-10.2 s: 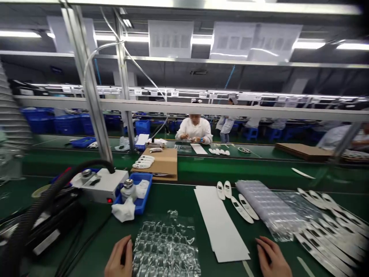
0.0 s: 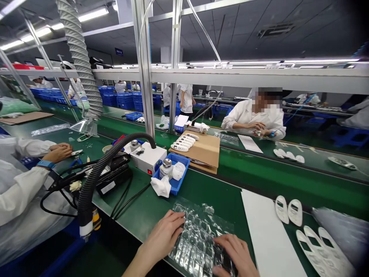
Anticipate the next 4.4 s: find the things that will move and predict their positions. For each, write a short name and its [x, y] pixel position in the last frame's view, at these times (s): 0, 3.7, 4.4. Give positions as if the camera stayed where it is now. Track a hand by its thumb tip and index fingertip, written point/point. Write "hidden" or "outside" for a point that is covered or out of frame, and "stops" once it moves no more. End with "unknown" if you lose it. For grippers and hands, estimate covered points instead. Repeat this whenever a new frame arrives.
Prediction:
glossy white backing sheet: [270, 235] outside [229, 227]
left hand: [181, 228]/[190, 223] outside/[234, 275] outside/[230, 270]

